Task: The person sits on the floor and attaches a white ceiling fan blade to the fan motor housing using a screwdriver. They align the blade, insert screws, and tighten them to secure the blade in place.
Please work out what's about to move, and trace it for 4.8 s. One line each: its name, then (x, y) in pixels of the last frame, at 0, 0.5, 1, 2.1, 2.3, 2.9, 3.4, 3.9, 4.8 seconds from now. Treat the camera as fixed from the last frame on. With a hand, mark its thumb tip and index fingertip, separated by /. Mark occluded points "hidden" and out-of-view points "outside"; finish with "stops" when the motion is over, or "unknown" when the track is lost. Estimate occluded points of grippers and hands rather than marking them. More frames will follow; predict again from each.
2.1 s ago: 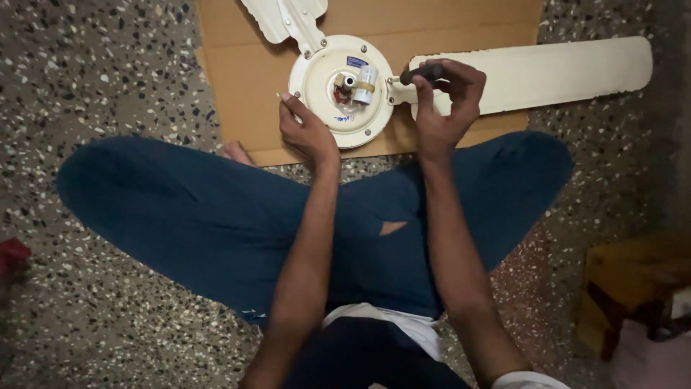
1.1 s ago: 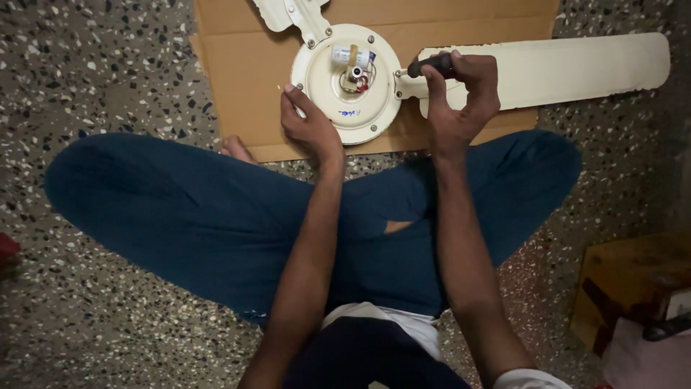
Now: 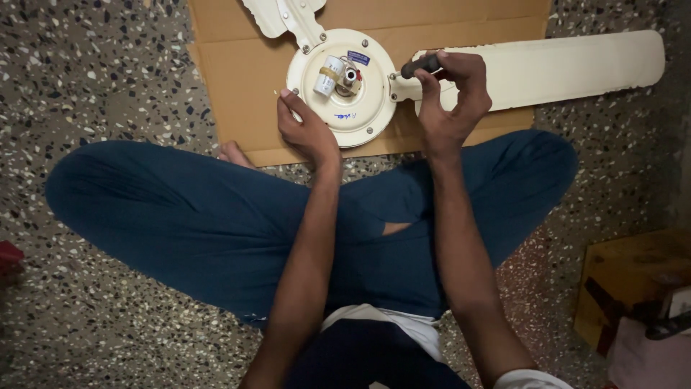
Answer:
left hand: (285, 92)/(294, 92) (285, 92)/(293, 91) (284, 93)/(296, 92) (408, 94)/(391, 78) (404, 93)/(386, 73) (403, 99)/(392, 70) (401, 95)/(387, 69) stops

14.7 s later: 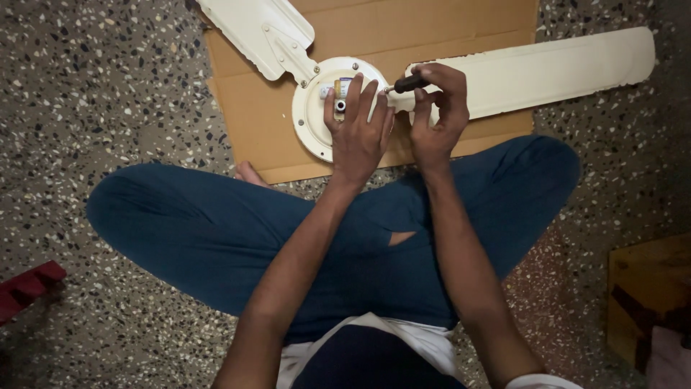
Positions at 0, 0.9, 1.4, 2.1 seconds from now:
right hand: (417, 90)/(425, 73) (407, 95)/(424, 86) (421, 96)/(443, 88) (410, 94)/(428, 84)

